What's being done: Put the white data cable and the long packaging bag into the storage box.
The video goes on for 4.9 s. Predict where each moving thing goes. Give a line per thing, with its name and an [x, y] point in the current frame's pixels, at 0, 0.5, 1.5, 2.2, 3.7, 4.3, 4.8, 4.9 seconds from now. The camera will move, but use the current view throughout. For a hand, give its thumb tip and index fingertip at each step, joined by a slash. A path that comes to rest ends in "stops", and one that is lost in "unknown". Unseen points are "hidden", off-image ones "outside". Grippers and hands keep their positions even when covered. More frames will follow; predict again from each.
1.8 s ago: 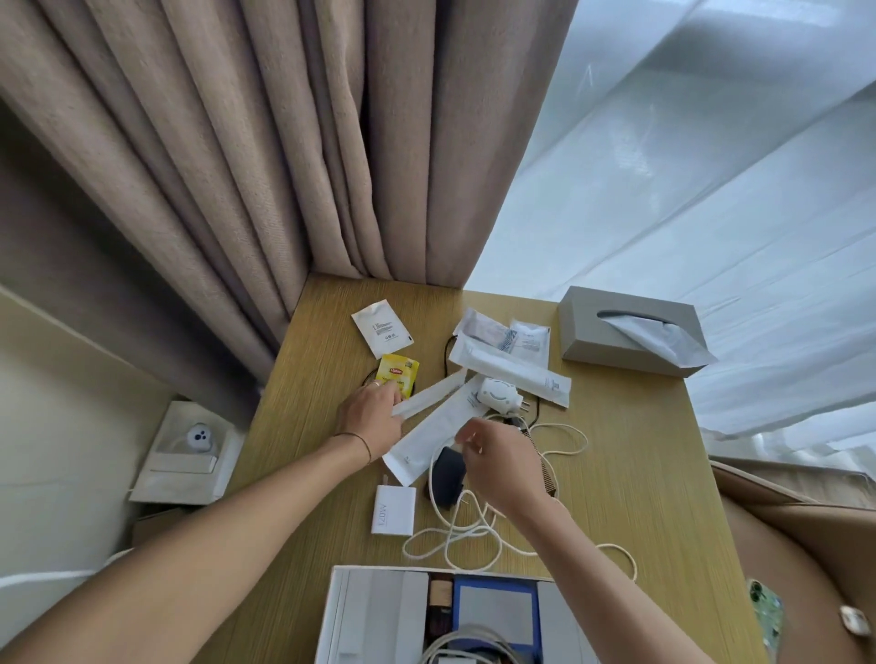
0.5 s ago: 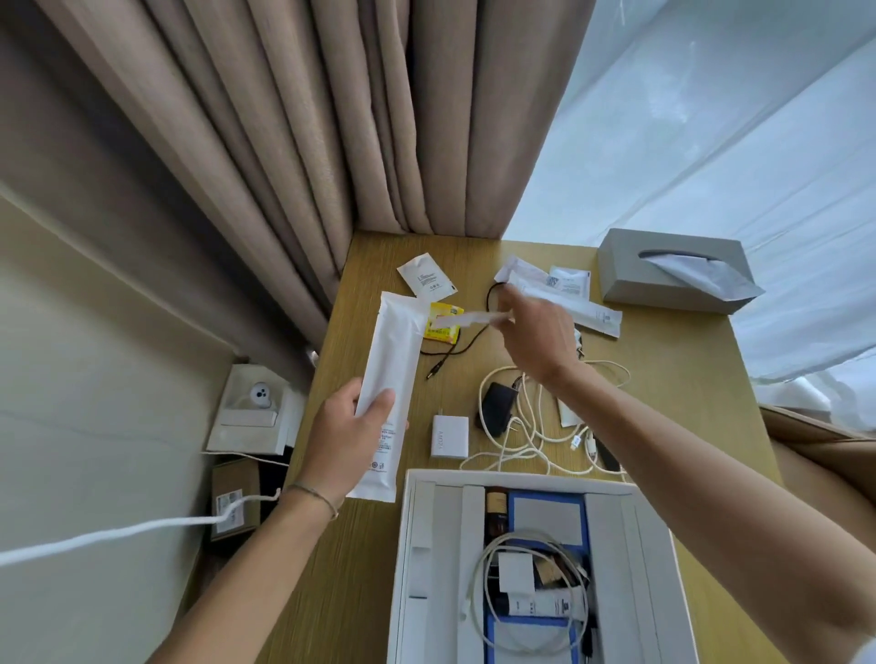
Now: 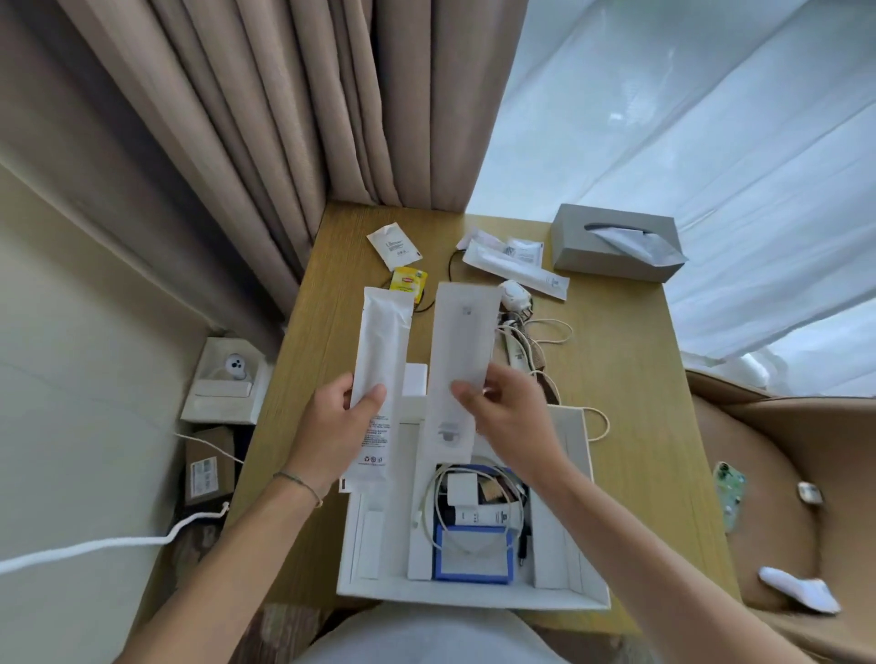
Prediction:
long white sealed packet: [378, 387] [380, 429] [504, 515] [501, 502] stops
long translucent packet with QR code: [458, 372] [441, 494] stops
long translucent packet with QR code: [516, 271] [516, 271] [516, 271] [516, 271] [566, 261] [592, 266] [584, 265] [573, 281]
wide flat white sachet: [524, 252] [524, 252] [524, 252] [524, 252] [524, 252] [518, 269] [508, 241] [492, 243]
left hand: [383, 383]/[386, 389] [390, 429]/[393, 434] [510, 498]/[505, 497] [522, 384]/[518, 393] [507, 248]/[509, 240] [529, 266]/[533, 246] [515, 237]/[513, 219] [507, 243]/[502, 216]
right hand: [455, 385]/[449, 376] [445, 486]/[451, 494] [534, 443]/[529, 457] [554, 322]/[547, 333] [557, 257]/[558, 256] [579, 264]/[580, 260] [564, 278]/[563, 261] [552, 296]/[552, 275]

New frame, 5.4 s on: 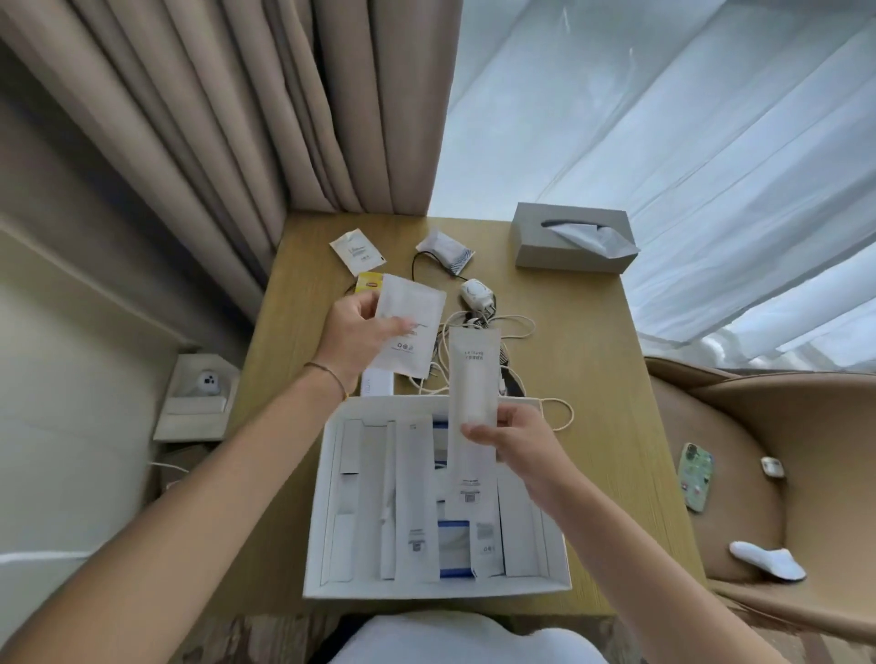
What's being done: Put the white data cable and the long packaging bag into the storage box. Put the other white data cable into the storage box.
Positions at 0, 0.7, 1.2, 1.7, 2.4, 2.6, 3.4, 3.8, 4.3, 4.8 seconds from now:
long translucent packet with QR code: [474, 418] [456, 498] [451, 472] stops
wide flat white sachet: [407, 326] [399, 457] [463, 506] [488, 522] stops
thick white data cable: [445, 356] [445, 356] [445, 356] [445, 356] [445, 356] [445, 356] [466, 334] [497, 316] [393, 302] [354, 326]
left hand: [414, 326]/[410, 306] [403, 454]/[390, 412] [466, 491]/[465, 466] [484, 496]/[495, 470] [413, 362]/[426, 357] [401, 362]/[416, 358] [480, 349]/[460, 274] [526, 331]/[526, 312] [384, 228]/[399, 248] [235, 258]/[230, 259]
right hand: [460, 427]/[460, 420] [450, 486]/[465, 497] [501, 433]/[503, 445] [502, 440]/[497, 451] [493, 331]/[488, 330] [496, 336]/[494, 332] [487, 314]/[495, 320] [525, 302]/[529, 309] [417, 377]/[420, 387] [460, 317]/[466, 331]

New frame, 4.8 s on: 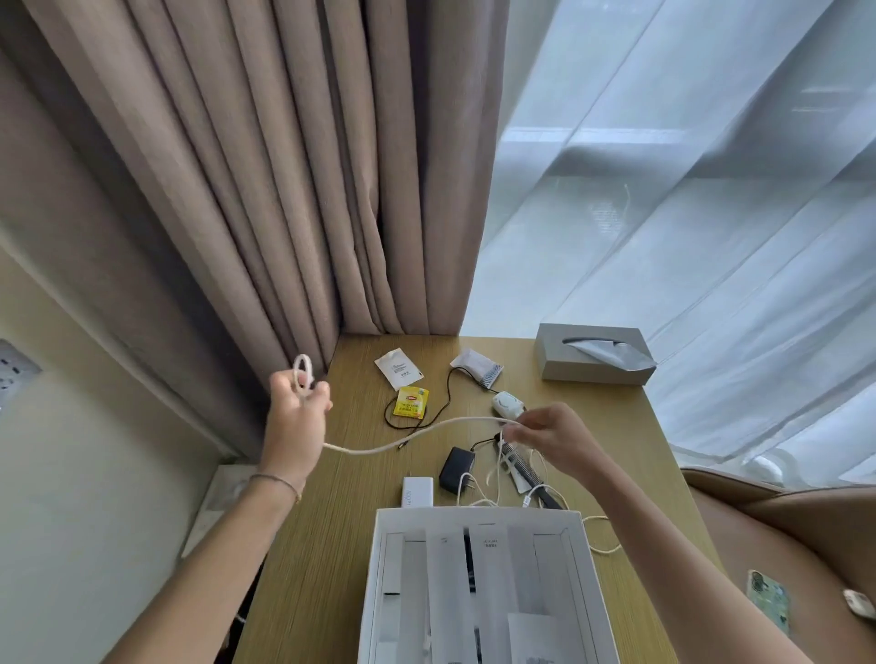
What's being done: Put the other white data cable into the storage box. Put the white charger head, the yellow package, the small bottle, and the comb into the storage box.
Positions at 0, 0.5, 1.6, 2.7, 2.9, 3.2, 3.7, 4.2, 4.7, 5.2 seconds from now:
thick white data cable: [404, 438] [478, 471] [453, 518] [502, 620] [509, 626] stops
white charger head: [418, 491] [418, 491] [418, 491] [418, 491] [418, 491] [418, 491] [420, 501] [407, 452] [360, 444] [371, 485]
left hand: [318, 383]/[315, 384] [479, 434]/[477, 449] [407, 480]/[413, 473] [483, 616]/[495, 613] [435, 534]/[447, 525] [403, 466]/[408, 459] [438, 486]/[409, 445] [405, 438]/[392, 422] [349, 423]/[366, 418] [380, 466]/[381, 454]
right hand: [499, 430]/[505, 443] [461, 425]/[488, 452] [510, 491]/[496, 505] [527, 557]/[510, 545] [510, 502]/[489, 498] [478, 450]/[459, 452] [465, 430]/[449, 433] [426, 404]/[417, 402] [414, 410]/[418, 384] [416, 407]/[425, 403]

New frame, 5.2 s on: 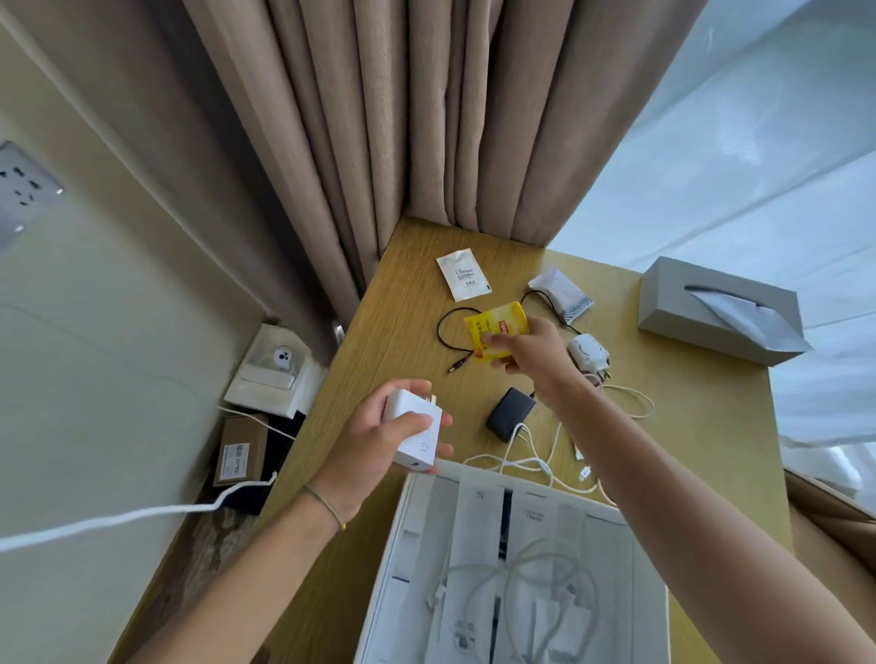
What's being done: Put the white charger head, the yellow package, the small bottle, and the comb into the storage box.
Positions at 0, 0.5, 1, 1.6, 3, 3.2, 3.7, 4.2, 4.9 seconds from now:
white charger head: [413, 429] [449, 509] hidden hidden [448, 500] stops
yellow Lipton tea packet: [497, 329] [545, 437] [535, 540] [574, 547] [583, 541] stops
small white plug-in bottle: [590, 355] [590, 355] [590, 355] [590, 355] [574, 346] [588, 331] [569, 355] [589, 375] [581, 416]
translucent pouch with blue striped edge: [561, 294] [561, 294] [561, 294] [561, 294] [561, 294] [561, 294] [574, 303] [569, 312] [574, 319]
left hand: [430, 416]/[433, 396] [453, 517]/[439, 507] [454, 505]/[447, 484] [475, 502]/[467, 486] [491, 334]/[495, 337] [509, 313]/[513, 318] [563, 289]/[584, 276] [564, 311]/[571, 291] [630, 313]/[571, 309]
right hand: [483, 338]/[495, 334] [534, 453]/[538, 448] [553, 552]/[543, 565] [622, 558]/[620, 565] [568, 343]/[583, 347] [595, 318]/[585, 326] [585, 345]/[570, 347] [606, 364]/[585, 368] [586, 400]/[572, 421]

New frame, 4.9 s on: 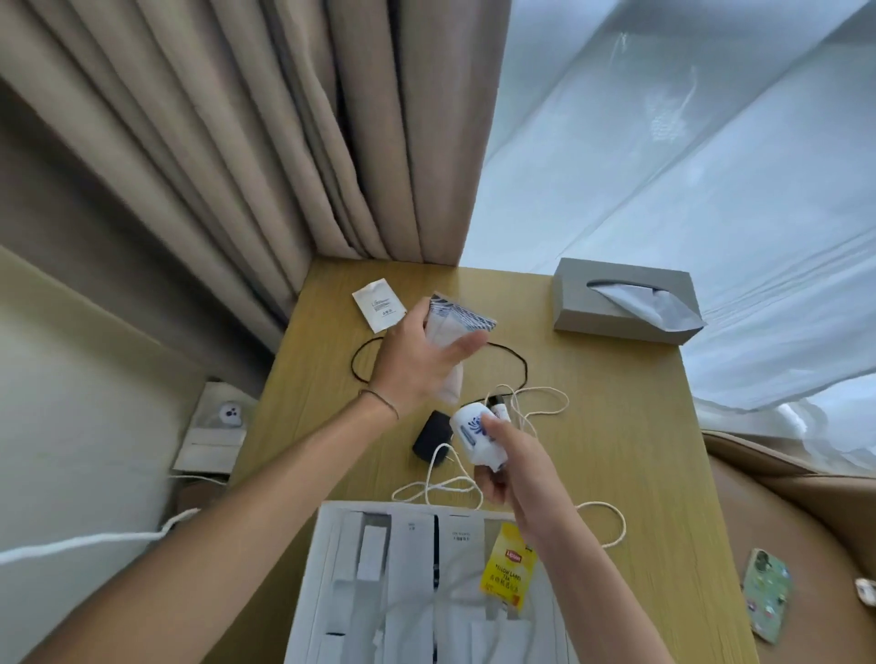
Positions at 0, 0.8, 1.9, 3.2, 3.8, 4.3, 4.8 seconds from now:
small white plug-in bottle: [479, 435] [358, 658] hidden hidden hidden hidden outside
translucent pouch with blue striped edge: [453, 342] [292, 575] [374, 589] [360, 601] stops
black comb: [519, 455] [519, 455] [519, 455] [513, 433] [598, 430] [594, 506] [516, 660]
small white tube with black cap: [506, 439] [506, 439] [506, 439] [506, 439] [514, 448] [535, 445] [512, 418]
left hand: [488, 333]/[450, 332] [289, 552]/[288, 555] [376, 614]/[373, 594] [443, 446]/[453, 443] [490, 426]/[523, 419] [511, 427]/[521, 422] [508, 442]/[492, 419]
right hand: [477, 420]/[468, 443] outside/[391, 655] [415, 627]/[420, 653] [518, 442]/[519, 436] [595, 413]/[597, 419] [576, 483]/[590, 463] [507, 578]/[510, 586]

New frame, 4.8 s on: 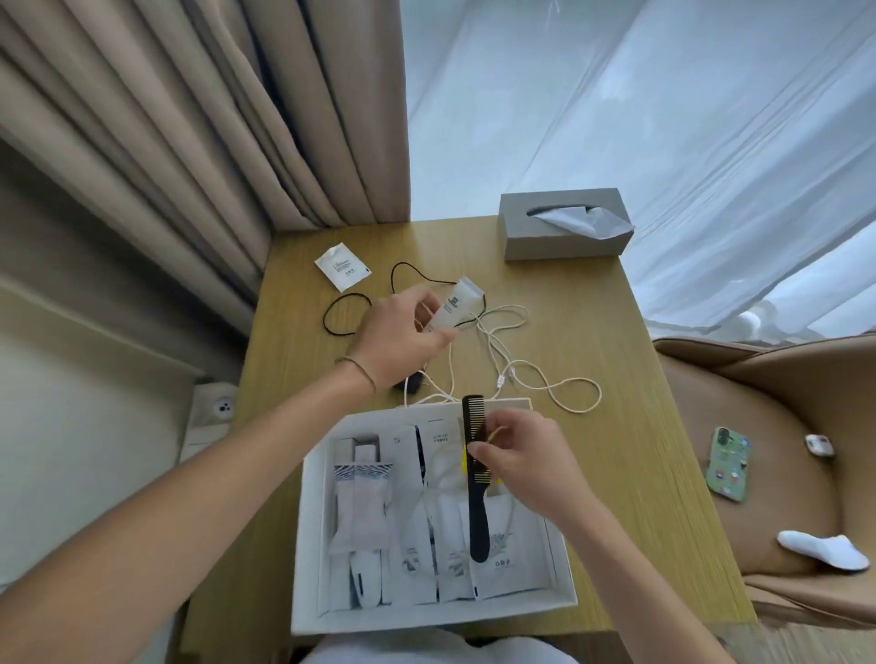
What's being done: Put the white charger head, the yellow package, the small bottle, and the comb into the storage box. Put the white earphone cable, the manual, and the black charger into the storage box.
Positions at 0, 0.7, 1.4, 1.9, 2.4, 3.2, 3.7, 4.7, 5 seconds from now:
black comb: [476, 476] [467, 527] stops
small white tube with black cap: [453, 307] [401, 523] [390, 513] stops
long thin white cable: [506, 367] [506, 367] [506, 367] [506, 367] [460, 352] [326, 258] [269, 287] [306, 338] [271, 353]
left hand: [456, 332]/[440, 317] [425, 495]/[411, 478] [379, 402]/[385, 406] [418, 394]/[403, 410] [428, 349]/[421, 368] [278, 138]/[317, 166] [164, 162]/[186, 151] [277, 245]/[335, 269] [220, 237]/[235, 260]
right hand: [473, 442]/[476, 446] [489, 462]/[490, 484] [446, 406]/[434, 421] [455, 387]/[440, 393] [478, 358]/[471, 337] [345, 270]/[322, 285] [413, 326]/[420, 362] [356, 350]/[359, 354] [339, 403]/[334, 395]

